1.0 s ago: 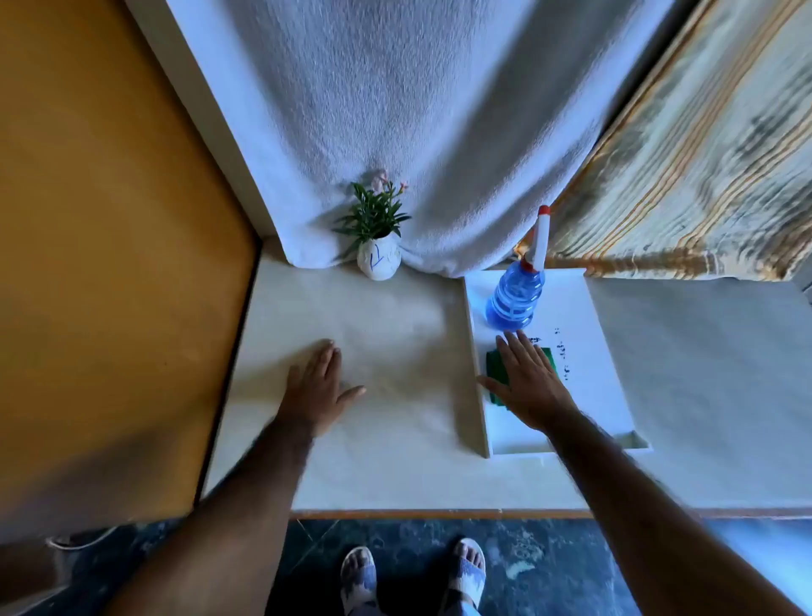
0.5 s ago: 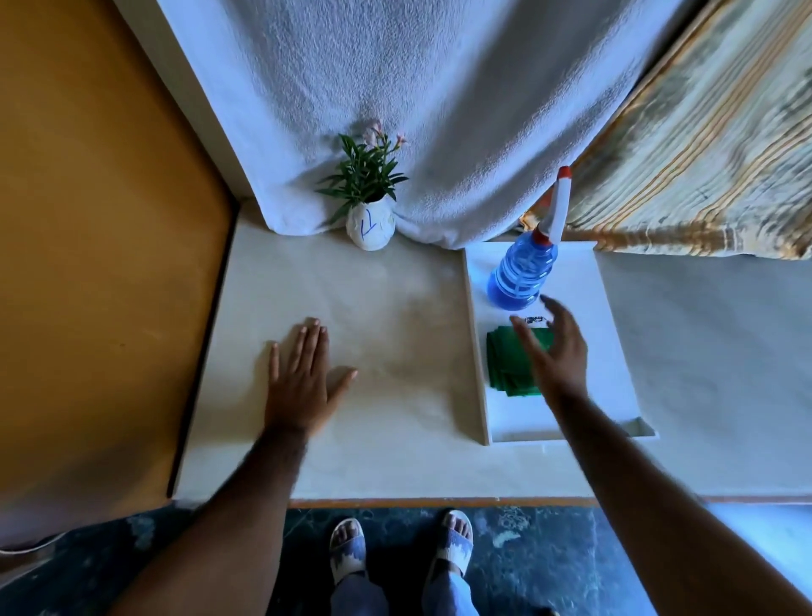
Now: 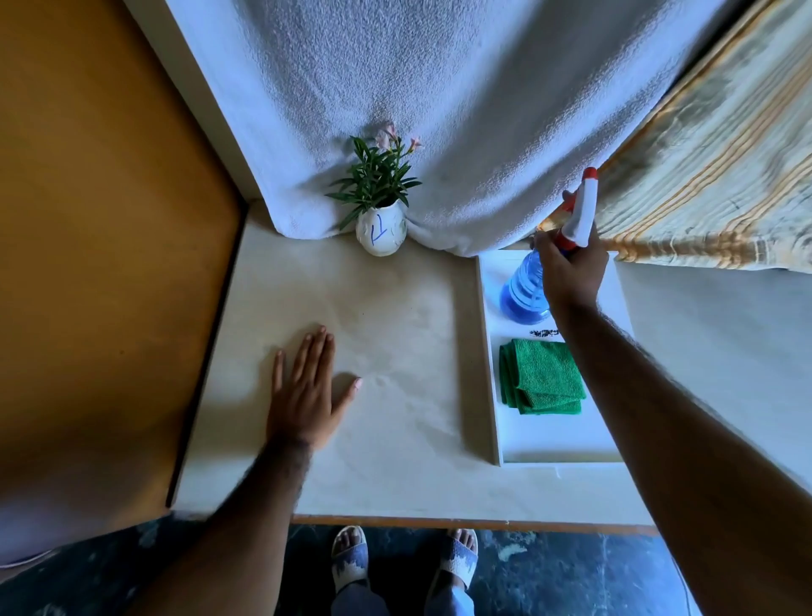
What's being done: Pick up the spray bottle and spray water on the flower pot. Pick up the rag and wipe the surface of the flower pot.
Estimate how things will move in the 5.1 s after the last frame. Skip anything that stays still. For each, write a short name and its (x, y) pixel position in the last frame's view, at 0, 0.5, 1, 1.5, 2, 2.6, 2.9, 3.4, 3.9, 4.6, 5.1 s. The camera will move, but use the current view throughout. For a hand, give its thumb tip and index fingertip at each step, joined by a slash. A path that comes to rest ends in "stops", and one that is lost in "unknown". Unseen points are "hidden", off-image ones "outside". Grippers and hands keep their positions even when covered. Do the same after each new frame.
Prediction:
blue spray bottle: (540, 274) (443, 325) (425, 329) (426, 331) (510, 245) (533, 269) (546, 261) stops
green rag: (542, 376) (542, 376) (542, 376) (542, 376) (542, 376) (542, 376) (542, 376) (533, 370) (400, 303) (356, 245) (351, 269)
right hand: (541, 239)/(552, 217) (417, 283)/(411, 278) (393, 276)/(395, 285) (393, 271)/(399, 281) (526, 196)/(534, 178) (538, 215)/(559, 191) (522, 301)/(565, 288) (555, 395)/(534, 354) (419, 306)/(399, 295) (385, 253)/(356, 254) (369, 282)/(348, 278)

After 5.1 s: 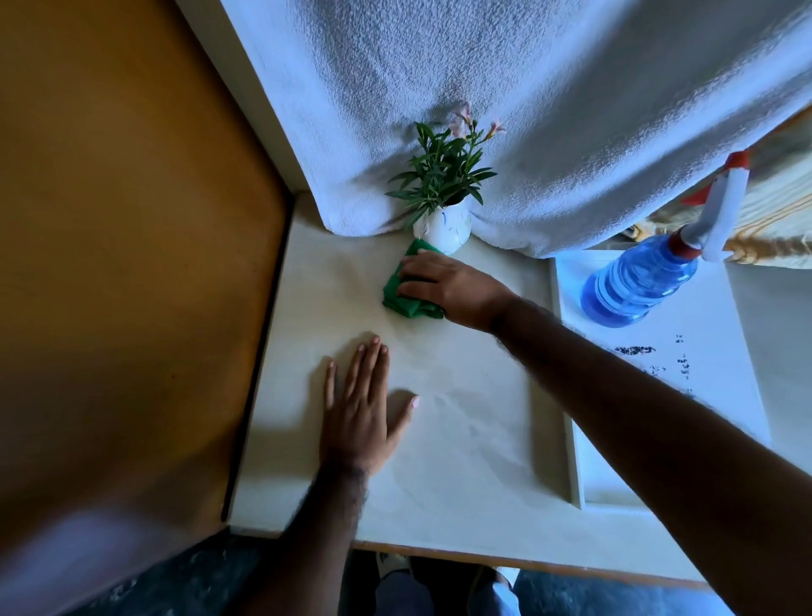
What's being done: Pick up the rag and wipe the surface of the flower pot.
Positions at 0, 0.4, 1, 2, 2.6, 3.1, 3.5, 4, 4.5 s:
green rag: (412, 281) (441, 251) (432, 271) (433, 258) (437, 281) (450, 261) (456, 284) (503, 339) (644, 428)
right hand: (428, 289)/(406, 285) (447, 266)/(431, 258) (436, 283)/(426, 270) (437, 270)/(427, 257) (443, 292)/(432, 276) (452, 274)/(443, 260) (469, 298)/(451, 275) (537, 329)/(498, 297) (648, 436)/(635, 387)

